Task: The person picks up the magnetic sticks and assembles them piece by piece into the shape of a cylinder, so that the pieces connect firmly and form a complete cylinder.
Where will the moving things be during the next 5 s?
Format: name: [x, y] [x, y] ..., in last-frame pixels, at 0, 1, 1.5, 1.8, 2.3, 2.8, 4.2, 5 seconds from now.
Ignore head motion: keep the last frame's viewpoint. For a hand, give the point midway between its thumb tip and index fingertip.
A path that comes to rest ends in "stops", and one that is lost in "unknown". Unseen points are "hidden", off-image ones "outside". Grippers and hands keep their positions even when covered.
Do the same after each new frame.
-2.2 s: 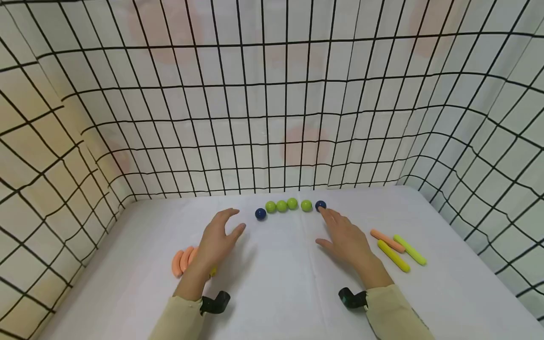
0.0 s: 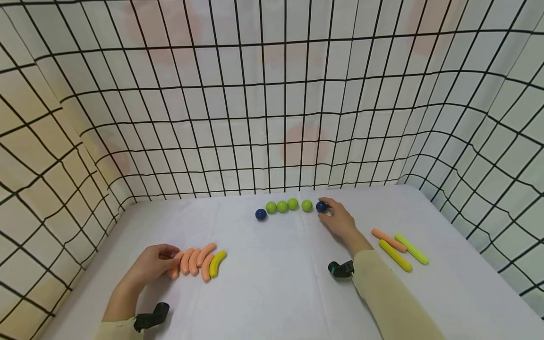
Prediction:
dark blue magnetic ball: [321, 207] [322, 216] [321, 219] [319, 220] [315, 222] [310, 223] [298, 234] [297, 233]
curved peach magnetic stick: [176, 265] [173, 256] [189, 238] [207, 228] [230, 223] [257, 221] [278, 237] [282, 237]
left hand: [185, 255] [182, 245] [200, 228] [217, 222] [237, 221] [266, 219] [285, 235] [286, 236]
right hand: [323, 206] [325, 214] [324, 216] [322, 218] [317, 220] [314, 221] [300, 233] [300, 232]

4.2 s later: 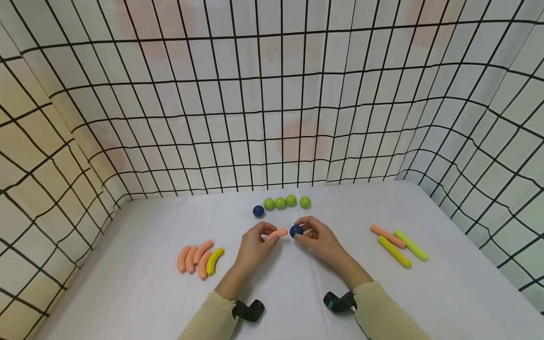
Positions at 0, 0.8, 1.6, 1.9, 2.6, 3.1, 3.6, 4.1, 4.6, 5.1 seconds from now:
dark blue magnetic ball: [296, 231] [296, 231] [291, 231] [285, 227] [274, 224] [276, 224] [280, 230] [284, 235] [285, 236] [290, 237]
curved peach magnetic stick: [275, 234] [279, 234] [286, 251] [288, 249] [285, 242] [292, 237] [299, 231] [301, 229] [302, 229] [307, 230]
right hand: [299, 230] [298, 229] [296, 228] [295, 230] [295, 242] [301, 234] [307, 221] [308, 215] [304, 219] [308, 220]

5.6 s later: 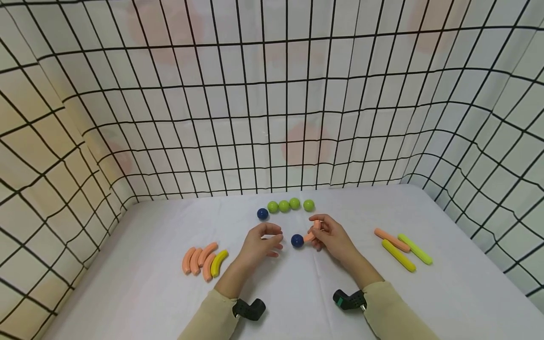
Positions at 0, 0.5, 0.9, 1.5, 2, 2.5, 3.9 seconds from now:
left hand: [285, 232] [281, 229] [267, 225] [227, 222] [209, 226] [201, 235] [198, 249]

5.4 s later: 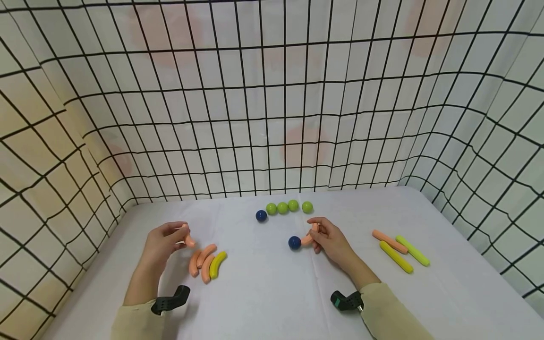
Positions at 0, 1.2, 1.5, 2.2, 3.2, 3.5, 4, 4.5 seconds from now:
curved peach magnetic stick: [187, 236] [214, 236] [223, 237] [246, 234] [270, 234] [271, 236] [273, 239] [275, 240]
left hand: [193, 225] [217, 226] [226, 226] [248, 223] [271, 223] [272, 226] [275, 229] [275, 230]

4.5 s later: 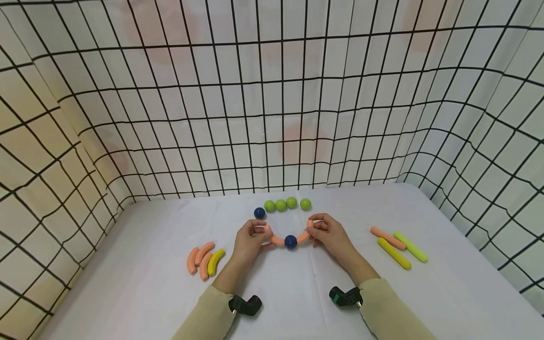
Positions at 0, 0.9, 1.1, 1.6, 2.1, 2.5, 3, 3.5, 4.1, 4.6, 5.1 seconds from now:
dark blue magnetic ball: [291, 242] [294, 241] [295, 242] [300, 242] [301, 242] [302, 243] [303, 243] [303, 242] stops
curved peach magnetic stick: [307, 234] [307, 231] [308, 230] [310, 227] [308, 224] [306, 223] [304, 223] [302, 223] stops
curved peach magnetic stick: [273, 238] [275, 239] [277, 241] [282, 244] [283, 245] [284, 247] [286, 250] stops
left hand: [273, 228] [276, 230] [277, 232] [281, 236] [282, 237] [284, 240] [286, 244] [286, 244] [282, 240] [277, 235] [271, 225]

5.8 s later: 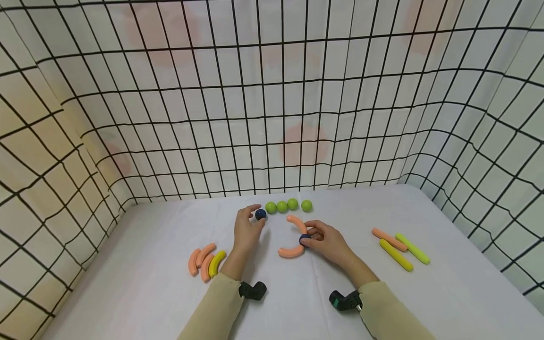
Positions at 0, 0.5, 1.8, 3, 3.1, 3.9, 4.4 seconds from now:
dark blue magnetic ball: [260, 214] [261, 216] [268, 222] [276, 224] [276, 224] [276, 227] [274, 231]
left hand: [266, 212] [269, 214] [273, 219] [282, 222] [282, 222] [281, 225] [280, 229]

